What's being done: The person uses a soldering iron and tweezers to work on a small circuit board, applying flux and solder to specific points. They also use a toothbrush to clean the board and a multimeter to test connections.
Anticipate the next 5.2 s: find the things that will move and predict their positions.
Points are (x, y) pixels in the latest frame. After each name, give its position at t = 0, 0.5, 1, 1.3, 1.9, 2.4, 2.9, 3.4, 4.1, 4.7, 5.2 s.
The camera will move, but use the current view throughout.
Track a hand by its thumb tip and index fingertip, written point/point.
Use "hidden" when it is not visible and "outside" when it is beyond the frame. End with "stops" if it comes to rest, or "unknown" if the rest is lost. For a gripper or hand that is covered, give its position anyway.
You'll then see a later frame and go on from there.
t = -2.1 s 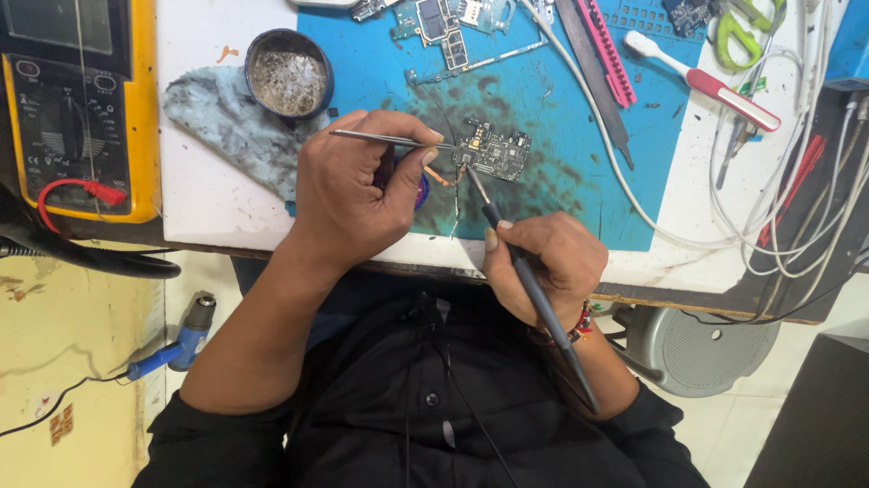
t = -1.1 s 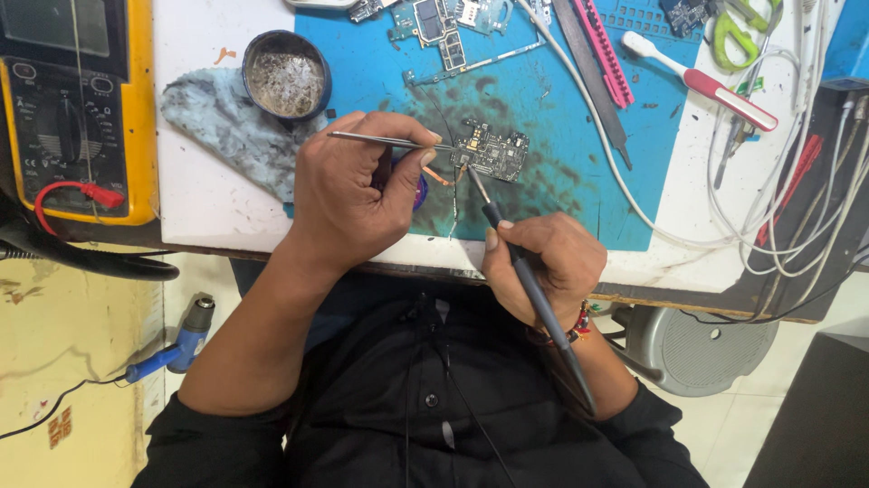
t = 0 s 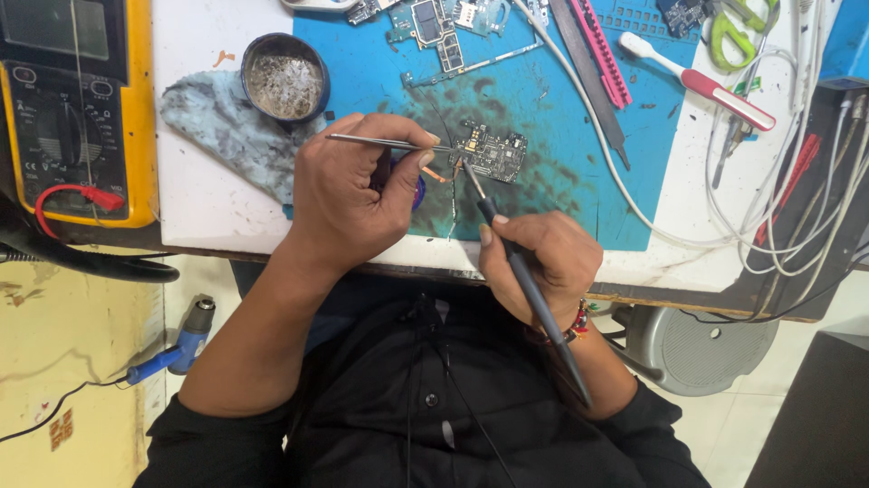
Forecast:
dark grey soldering iron: (519, 267) (520, 266) (520, 269) (515, 270) (508, 277) (509, 276) (531, 271) (538, 269) (536, 267) (402, 189) (381, 185)
metal tweezers: (387, 142) (389, 143) (390, 142) (391, 141) (389, 140) (349, 146) (348, 156) (350, 184) (382, 166) (124, 211) (81, 235)
purple spool of copper desoldering wick: (410, 188) (410, 188) (410, 188) (410, 188) (410, 188) (410, 188) (405, 182) (405, 165) (385, 164) (197, 186) (218, 213)
round black tin of flux: (285, 79) (285, 79) (285, 79) (285, 79) (285, 79) (285, 79) (285, 79) (285, 79) (285, 79) (285, 79) (356, 131)
left hand: (431, 150)/(425, 140) (431, 148)/(427, 141) (432, 148)/(428, 142) (431, 148)/(426, 141) (430, 148)/(428, 140) (405, 146)/(392, 134) (399, 159)/(386, 146) (408, 175)/(393, 172) (421, 180)/(371, 174) (224, 209)/(174, 205) (235, 207)/(178, 238)
right hand: (490, 230)/(502, 224) (492, 229)/(505, 225) (492, 229)/(505, 225) (484, 235)/(499, 230) (476, 243)/(488, 239) (479, 242)/(490, 237) (500, 233)/(516, 230) (506, 228)/(524, 225) (506, 224)/(523, 222) (350, 176)/(366, 91) (340, 176)/(360, 90)

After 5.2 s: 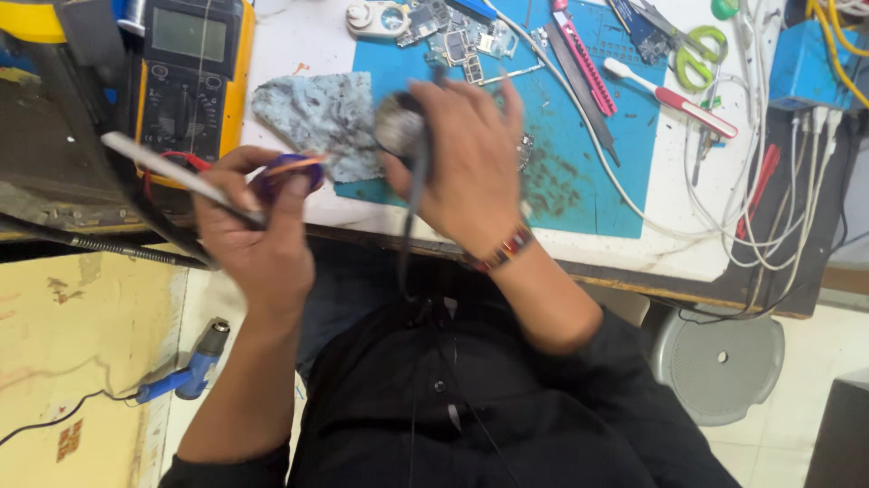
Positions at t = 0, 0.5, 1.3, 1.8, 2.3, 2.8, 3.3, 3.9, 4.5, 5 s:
dark grey soldering iron: (420, 165) (541, 217) (515, 208) (509, 210) (502, 209) (500, 211) stops
metal tweezers: (187, 179) (385, 196) (392, 224) (396, 231) (402, 226) (389, 211) (392, 211) (397, 189) (339, 201) (372, 170)
purple spool of copper desoldering wick: (289, 178) (396, 160) (408, 171) (403, 172) (396, 177) (388, 169) (391, 169) (384, 159) (380, 181) (380, 181)
round black tin of flux: (402, 125) (434, 152) stops
left hand: (303, 174)/(257, 193) (393, 175)/(373, 189) (407, 176)/(390, 199) (408, 184)/(391, 202) (402, 186)/(390, 195) (398, 188)/(382, 193) (397, 188)/(384, 193) (391, 177)/(382, 187) (355, 205)/(359, 202) (406, 163)/(394, 151)
right hand: (386, 160)/(412, 87) (519, 190)/(525, 155) (470, 187)/(477, 173) (467, 187)/(473, 174) (466, 186)/(477, 178) stops

